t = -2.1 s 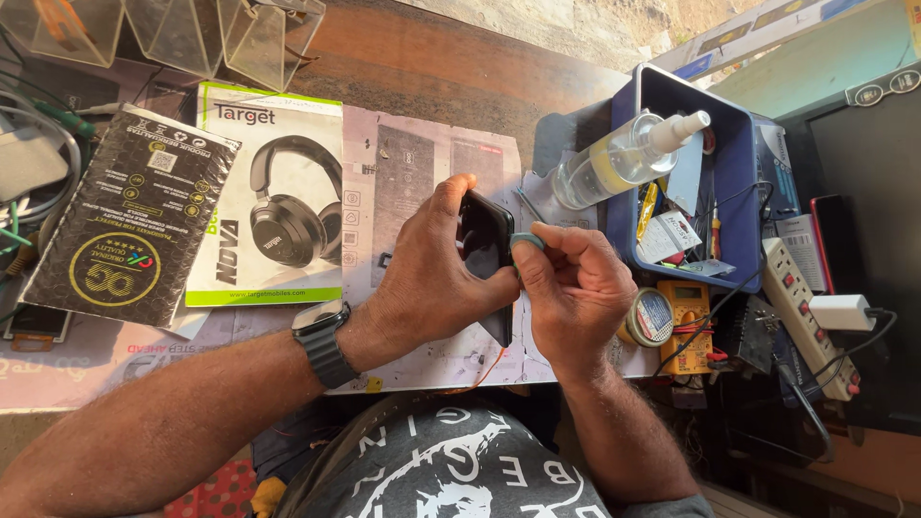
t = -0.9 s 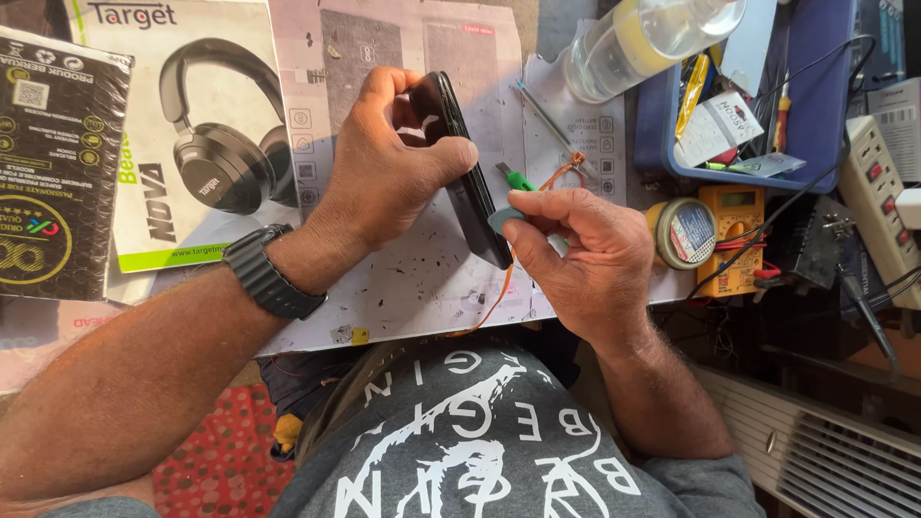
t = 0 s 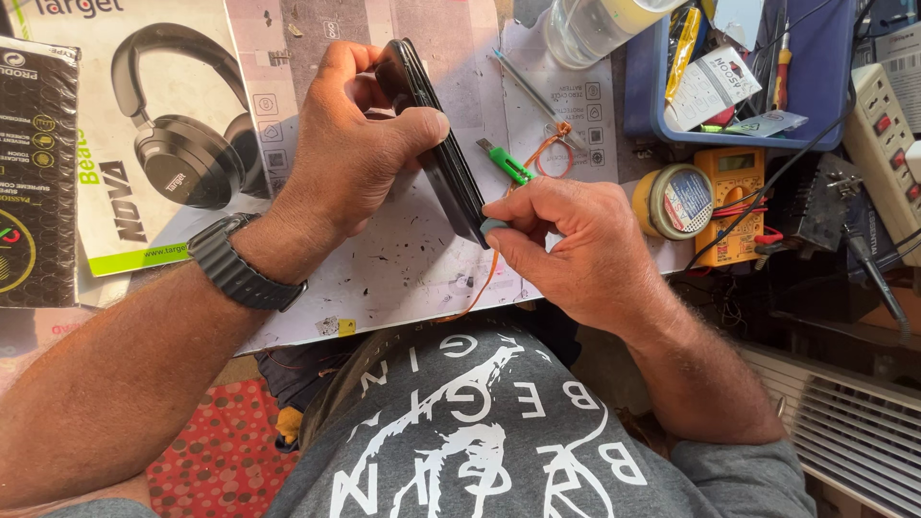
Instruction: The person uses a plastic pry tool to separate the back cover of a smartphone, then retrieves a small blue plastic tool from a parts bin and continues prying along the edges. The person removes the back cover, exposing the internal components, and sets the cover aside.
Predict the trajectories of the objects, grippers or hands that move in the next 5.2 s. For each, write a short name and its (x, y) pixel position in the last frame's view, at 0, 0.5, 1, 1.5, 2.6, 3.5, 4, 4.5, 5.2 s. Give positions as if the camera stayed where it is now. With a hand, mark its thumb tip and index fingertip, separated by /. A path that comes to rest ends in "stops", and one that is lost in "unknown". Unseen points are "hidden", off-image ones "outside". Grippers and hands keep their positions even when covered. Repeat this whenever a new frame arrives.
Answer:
black smartphone: (437, 144) (440, 149) (472, 189) (492, 199) (490, 198) (492, 198) (495, 196) (497, 199) (495, 189)
blue plastic pry pick: (495, 230) (502, 233) (543, 176) (535, 150) (519, 110) (519, 102) (524, 90) (520, 101) (513, 93)
left hand: (435, 122)/(401, 72) (436, 125)/(401, 80) (487, 197)/(445, 71) (513, 209)/(460, 74) (505, 172)/(453, 99) (506, 179)/(451, 104) (508, 175)/(450, 101) (506, 178)/(448, 101) (504, 170)/(449, 106)
right hand: (495, 237)/(496, 217) (499, 239)/(505, 219) (550, 186)/(567, 156) (533, 157)/(549, 131) (504, 109)/(519, 89) (496, 107)/(514, 92) (505, 95)/(518, 75) (499, 100)/(512, 84) (490, 96)/(503, 82)

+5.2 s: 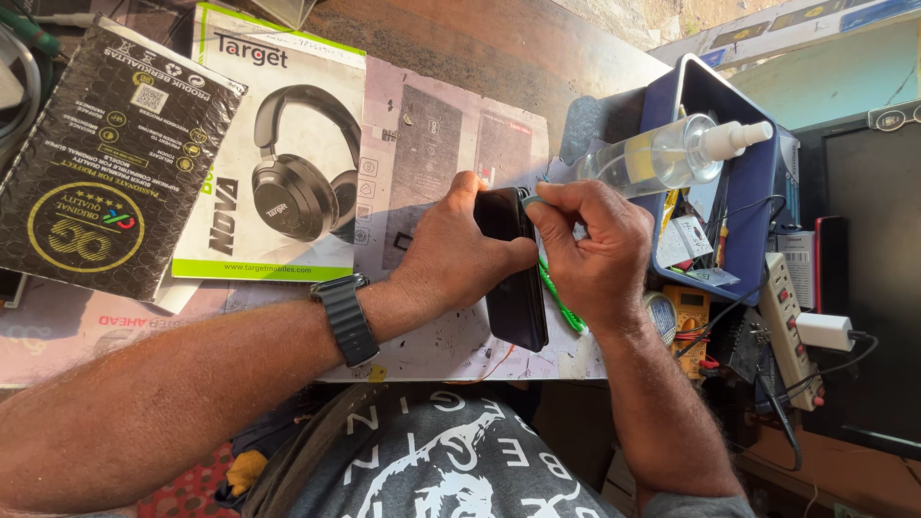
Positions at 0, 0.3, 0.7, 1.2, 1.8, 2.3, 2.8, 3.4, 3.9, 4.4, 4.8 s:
black smartphone: (512, 270) (510, 276) (492, 294) (503, 284) (492, 273) (501, 267) (524, 266) (524, 296) stops
blue plastic pry pick: (535, 204) (536, 206) (548, 242) (560, 278) stops
left hand: (527, 257)/(485, 201) (524, 256)/(485, 198) (509, 276)/(494, 216) (509, 287)/(510, 193) (493, 274)/(491, 192) (502, 280)/(501, 186) (523, 283)/(540, 161) (511, 262)/(530, 232) (512, 269)/(526, 237) (504, 276)/(514, 226) (500, 271)/(509, 226)
right hand: (531, 203)/(544, 197) (531, 201)/(548, 192) (573, 269)/(577, 255) (522, 326)/(522, 223) (497, 307)/(500, 205) (504, 304)/(500, 204) (514, 305)/(497, 212) (515, 321)/(476, 236) (516, 324)/(471, 246) (528, 312)/(466, 247) (531, 305)/(458, 245)

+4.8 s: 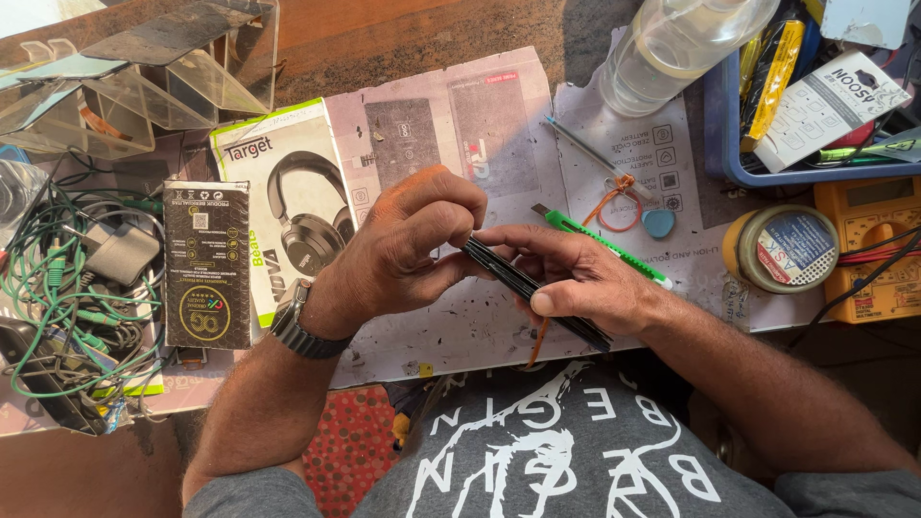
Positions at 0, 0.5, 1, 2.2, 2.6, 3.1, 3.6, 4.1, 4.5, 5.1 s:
black smartphone: (534, 294) (533, 294) (534, 293) (540, 287) (535, 288) (536, 291) (535, 292) (534, 294) (525, 297) (506, 289)
left hand: (498, 274)/(460, 241) (493, 273)/(458, 243) (492, 272)/(460, 246) (498, 254)/(480, 237) (486, 259)/(463, 233) (502, 271)/(463, 232) (498, 274)/(456, 237) (499, 282)/(454, 241) (501, 295)/(452, 246) (505, 326)/(459, 290)
right hand: (538, 306)/(482, 241) (531, 304)/(483, 241) (532, 302)/(483, 243) (535, 293)/(485, 229) (529, 299)/(484, 232) (538, 304)/(479, 235) (537, 307)/(483, 236) (540, 309)/(479, 237) (541, 325)/(483, 237) (533, 346)/(505, 237)

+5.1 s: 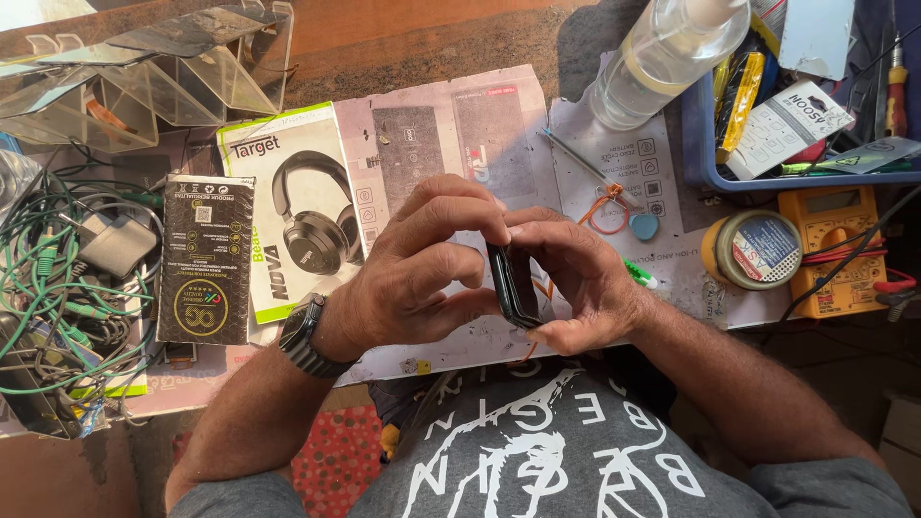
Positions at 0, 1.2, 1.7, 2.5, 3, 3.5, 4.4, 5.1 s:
black smartphone: (512, 282) (528, 260) (555, 215) (531, 251) (533, 254) (540, 260) (530, 325) (511, 289)
left hand: (512, 316)/(472, 278) (508, 288)/(490, 165) (567, 320)/(581, 291) (563, 325)/(570, 317) (563, 333)/(569, 325) (570, 333)/(562, 340) (550, 363)/(527, 305) (535, 347)/(505, 244)
right hand: (535, 341)/(510, 235) (538, 304)/(513, 195) (559, 204)/(533, 169) (530, 218)/(505, 223) (530, 222)/(507, 205) (530, 224)/(508, 215) (559, 329)/(531, 245) (524, 331)/(522, 224)

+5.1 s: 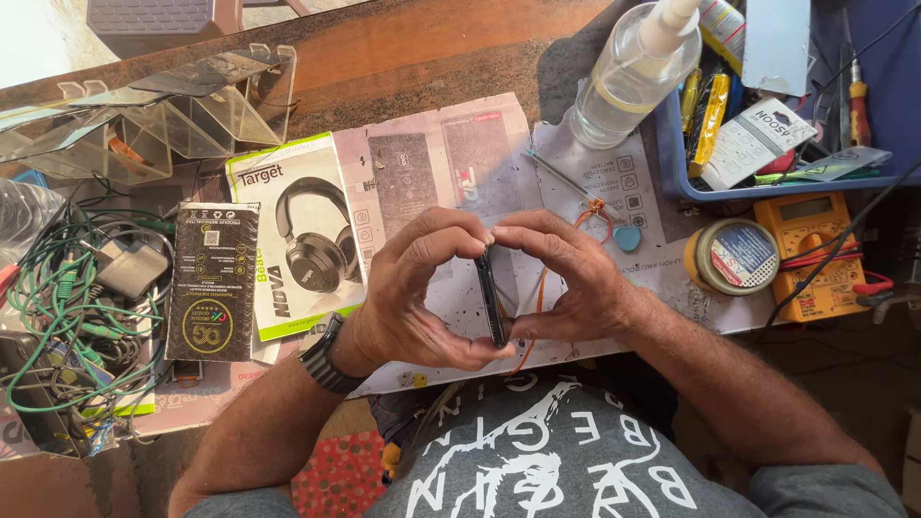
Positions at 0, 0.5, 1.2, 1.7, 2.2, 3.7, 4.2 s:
black smartphone: (489, 292) (500, 307) (512, 314) (493, 315) (482, 316) (490, 298) (496, 287)
left hand: (513, 346)/(477, 247) (504, 367)/(504, 257) (511, 380)/(517, 271) (500, 387)/(493, 283) (489, 382)/(481, 293) (485, 373)/(469, 282) (491, 349)/(472, 260)
right hand: (506, 336)/(497, 232) (505, 342)/(521, 258) (503, 352)/(527, 252) (498, 360)/(500, 256) (493, 357)/(483, 254) (505, 356)/(483, 243) (521, 341)/(497, 238)

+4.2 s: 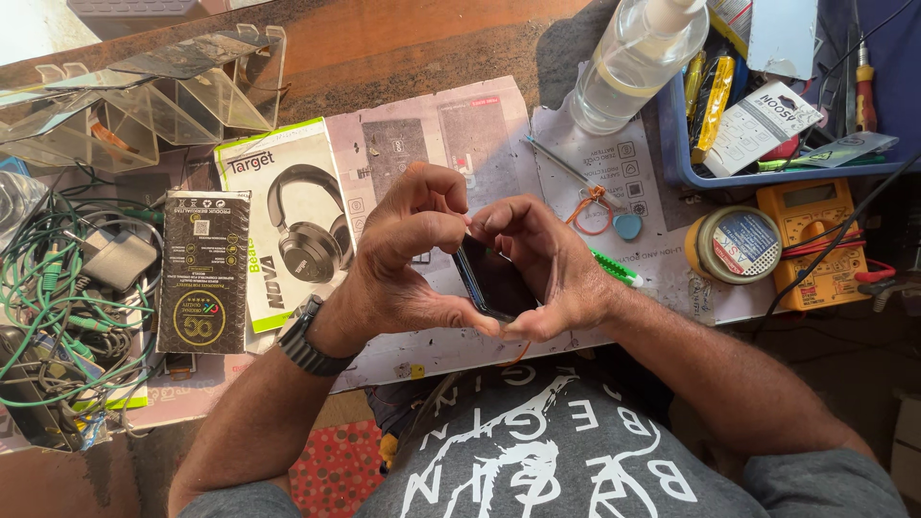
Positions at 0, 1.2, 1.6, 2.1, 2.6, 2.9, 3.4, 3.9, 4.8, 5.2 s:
black smartphone: (492, 278) (494, 294) (491, 295) (493, 307) (494, 308) (494, 307) stops
left hand: (487, 343)/(468, 251) (487, 354)/(470, 254) (485, 353)/(473, 256) (490, 366)/(469, 265) (490, 368)/(468, 271) (493, 366)/(465, 273) (505, 355)/(465, 271) (507, 362)/(472, 254) (508, 366)/(472, 274) (511, 360)/(472, 278)
right hand: (518, 333)/(492, 226) (518, 356)/(524, 257) (516, 363)/(508, 249) (517, 373)/(497, 246) (520, 370)/(499, 251) (522, 369)/(496, 255) (521, 365)/(497, 254) (532, 359)/(505, 252) stops

